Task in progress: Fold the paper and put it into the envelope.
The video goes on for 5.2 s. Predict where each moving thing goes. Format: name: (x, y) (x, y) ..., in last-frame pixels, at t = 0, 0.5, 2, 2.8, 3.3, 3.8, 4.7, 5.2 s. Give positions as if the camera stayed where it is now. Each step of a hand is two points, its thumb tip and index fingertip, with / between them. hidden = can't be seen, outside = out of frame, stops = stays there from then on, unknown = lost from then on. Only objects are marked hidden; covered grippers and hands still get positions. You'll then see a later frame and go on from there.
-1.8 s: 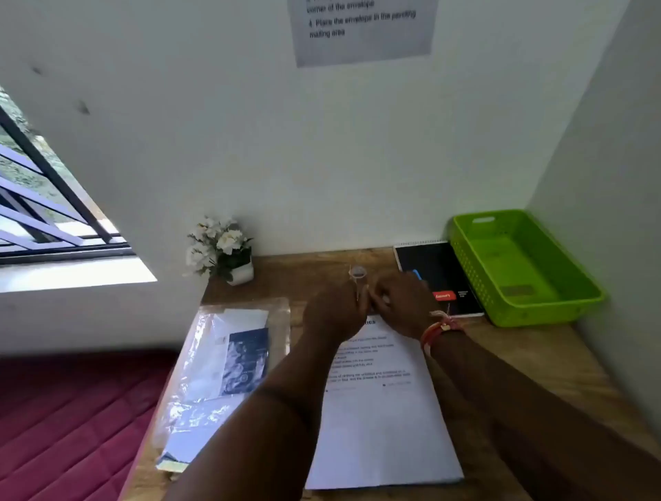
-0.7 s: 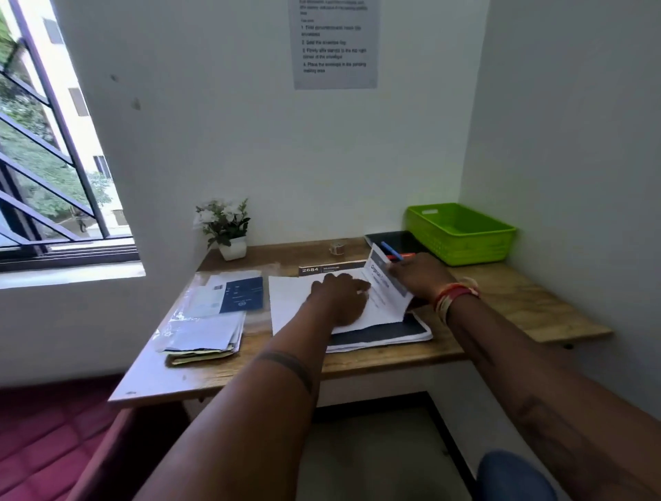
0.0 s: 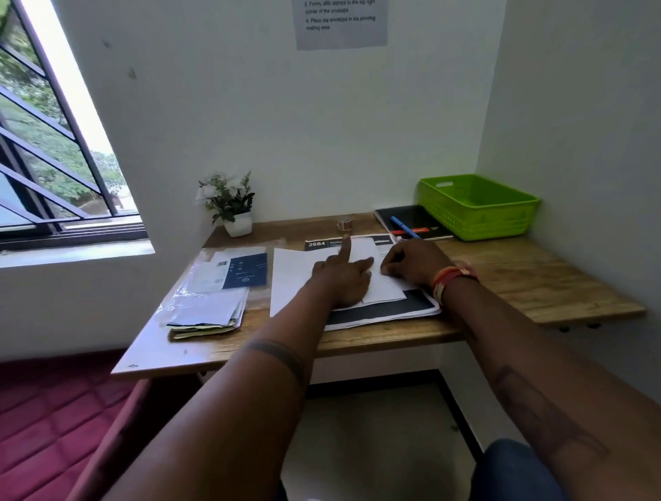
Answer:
white printed paper sheet: (362, 277) (368, 280) (371, 284) (342, 283) (326, 281) (332, 285) stops
left hand: (367, 268)/(369, 252) (367, 272)/(369, 255) (366, 272)/(369, 254) (332, 230)/(339, 244) (317, 264)/(316, 249) (316, 270)/(332, 255) stops
right hand: (383, 269)/(383, 268) (384, 273)/(399, 273) (395, 290)/(402, 277) (346, 238)/(348, 255) (341, 279)/(338, 281) (334, 252)/(351, 247) (348, 275)/(344, 276) (340, 251)/(340, 257)

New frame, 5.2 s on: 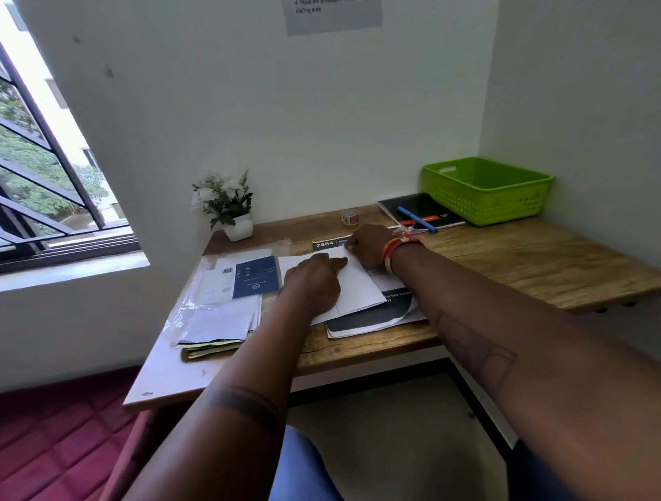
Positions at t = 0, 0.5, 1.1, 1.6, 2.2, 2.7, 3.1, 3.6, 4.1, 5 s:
white printed paper sheet: (351, 285) (353, 286) (350, 286) (360, 253) (394, 266) (381, 272) (387, 276) stops
left hand: (331, 270)/(343, 254) (330, 270)/(343, 252) (331, 268)/(337, 253) (337, 244)/(341, 232) (367, 241)/(377, 248) (355, 268)/(348, 231) (362, 273)/(367, 250) (361, 270)/(360, 250) stops
right hand: (353, 247)/(353, 253) (369, 292)/(371, 260) (353, 264)/(369, 264) (375, 250)/(384, 250) (384, 220)/(388, 245) (384, 268)/(376, 269) (373, 258)/(385, 261) (370, 248)/(388, 247) (393, 276)/(406, 270) (395, 252)/(372, 251)

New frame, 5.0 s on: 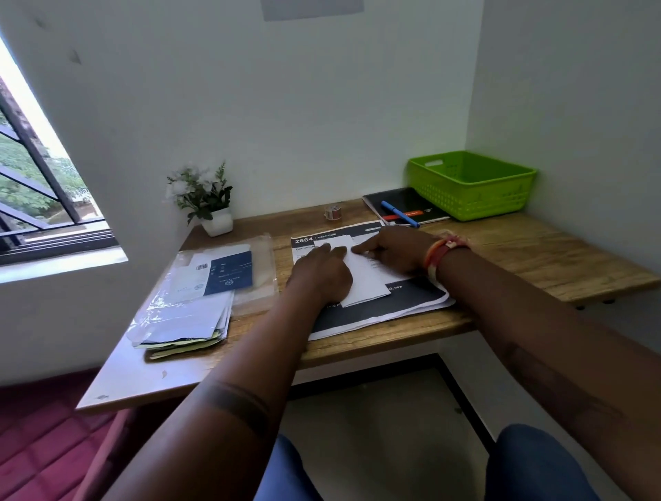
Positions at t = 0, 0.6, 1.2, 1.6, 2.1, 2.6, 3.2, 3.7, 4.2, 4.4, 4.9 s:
white printed paper sheet: (358, 273) (357, 272) (355, 271) (331, 290) (331, 290) (331, 290) (331, 290) (331, 290) (352, 272) (346, 275) (339, 279)
white envelope: (186, 322) (186, 322) (186, 322) (186, 322) (179, 328) (170, 312) (164, 297) (249, 275) (242, 289) (251, 289) (254, 291)
left hand: (335, 266)/(340, 243) (339, 266)/(341, 243) (336, 265)/(339, 243) (289, 253)/(304, 248) (140, 354)/(164, 315) (131, 320)/(106, 291) (87, 153)/(110, 148) (282, 234)/(278, 205) (308, 268)/(333, 253) stops
right hand: (374, 247)/(352, 246) (347, 248)/(352, 231) (376, 280)/(373, 252) (306, 269)/(302, 250) (174, 343)/(183, 331) (158, 298)/(165, 305) (130, 139)/(124, 111) (304, 230)/(308, 232) (341, 228)/(357, 229) (339, 237)/(352, 228) (326, 245)/(340, 246)

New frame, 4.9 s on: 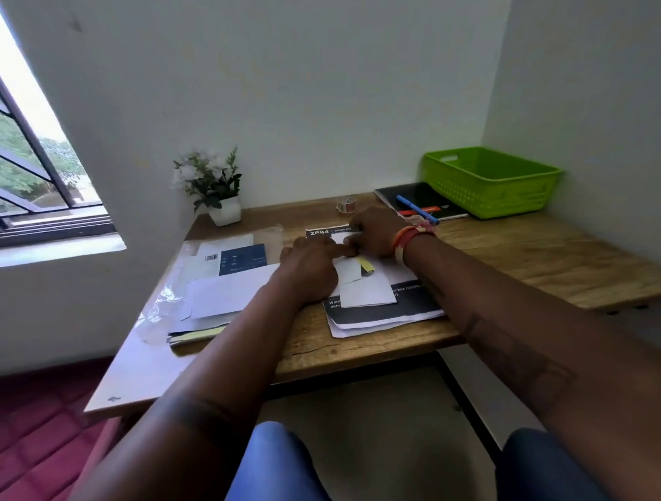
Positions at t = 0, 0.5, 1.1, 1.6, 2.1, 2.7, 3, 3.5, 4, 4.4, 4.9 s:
white printed paper sheet: (370, 277) (387, 232) (398, 230) (402, 204) (407, 194) (397, 193) (390, 202) (415, 173) (414, 169) (401, 183) (394, 194)
white envelope: (266, 286) (273, 281) (272, 281) (261, 283) (256, 284) (258, 287) (255, 288) (266, 252) (279, 247) (282, 238) (288, 238)
left hand: (323, 266)/(354, 247) (374, 276)/(366, 243) (380, 278)/(367, 252) (373, 271)/(349, 247) (369, 263)/(340, 240) (373, 261)/(342, 239) (371, 252)/(338, 233) (366, 252)/(333, 185) (357, 239)/(340, 185) (344, 228)/(344, 182) (347, 227)/(354, 181)
right hand: (345, 239)/(359, 241) (393, 202)/(396, 205) (378, 238)/(371, 238) (387, 205)/(387, 197) (394, 205)/(378, 204) (368, 218)/(366, 210) (351, 231)/(359, 219) (365, 212)/(370, 198) (363, 212)/(355, 207) (392, 191)/(411, 172) (375, 203)/(374, 205)

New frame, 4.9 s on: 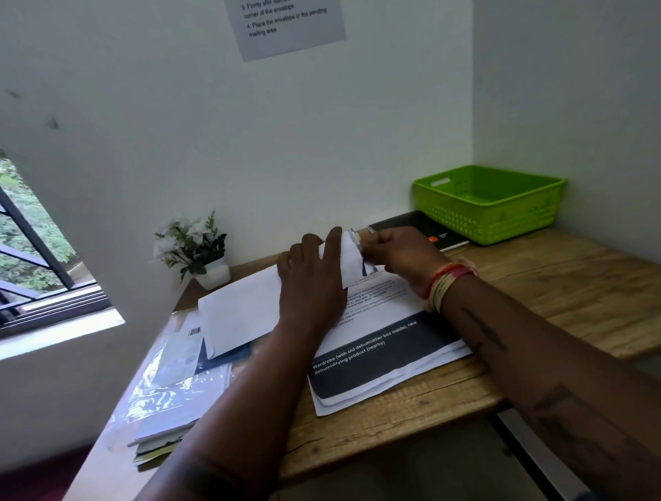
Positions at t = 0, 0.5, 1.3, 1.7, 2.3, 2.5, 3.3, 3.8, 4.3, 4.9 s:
white envelope: (273, 297) (281, 294) (288, 320) (291, 322) (289, 322) (291, 323) (288, 324) (291, 324) (300, 304) (320, 192)
left hand: (331, 280)/(331, 229) (337, 286)/(341, 231) (367, 294)/(349, 247) (367, 292)/(365, 279) (363, 295)/(366, 273) (365, 295)/(367, 273) (378, 284)/(367, 281) (367, 272)/(360, 274) (369, 248)/(359, 242) (298, 191)/(314, 190)
right hand: (358, 250)/(357, 251) (362, 267)/(344, 259) (366, 274)/(367, 267) (381, 266)/(382, 266) (376, 273)/(385, 274) (366, 281)/(389, 276) (380, 299)/(398, 296) (383, 299)/(396, 295) (385, 289)/(397, 287) (348, 241)/(336, 176)

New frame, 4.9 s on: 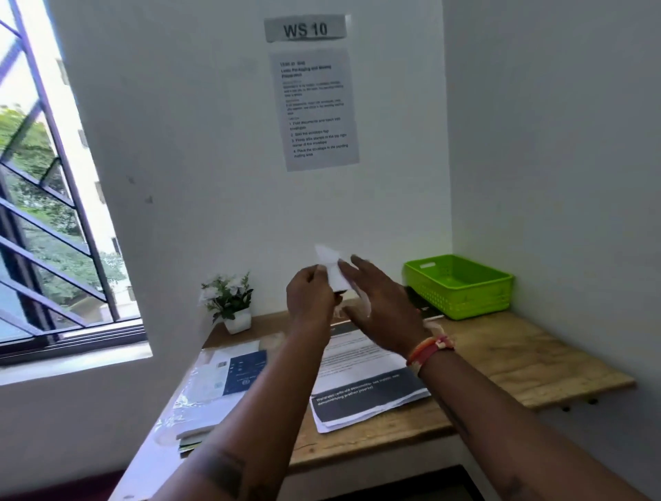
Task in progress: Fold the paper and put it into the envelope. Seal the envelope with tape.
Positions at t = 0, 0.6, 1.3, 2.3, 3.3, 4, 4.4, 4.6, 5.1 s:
white envelope: (333, 271) (352, 359) (375, 360) (355, 369) stops
small clear tape roll: (340, 311) (340, 311) (340, 311) (333, 315) (321, 311) (321, 309) (324, 299) stops
left hand: (319, 269)/(329, 269) (314, 364)/(307, 348) (364, 363)/(358, 343) (351, 339)/(354, 342) (318, 298)/(320, 303) (316, 297)/(313, 296) (322, 295)/(321, 288) stops
right hand: (348, 305)/(343, 263) (363, 375)/(362, 350) (392, 358)/(397, 338) (337, 321)/(337, 316) (325, 316)/(323, 313) (321, 313)/(323, 314) (326, 303)/(326, 305) stops

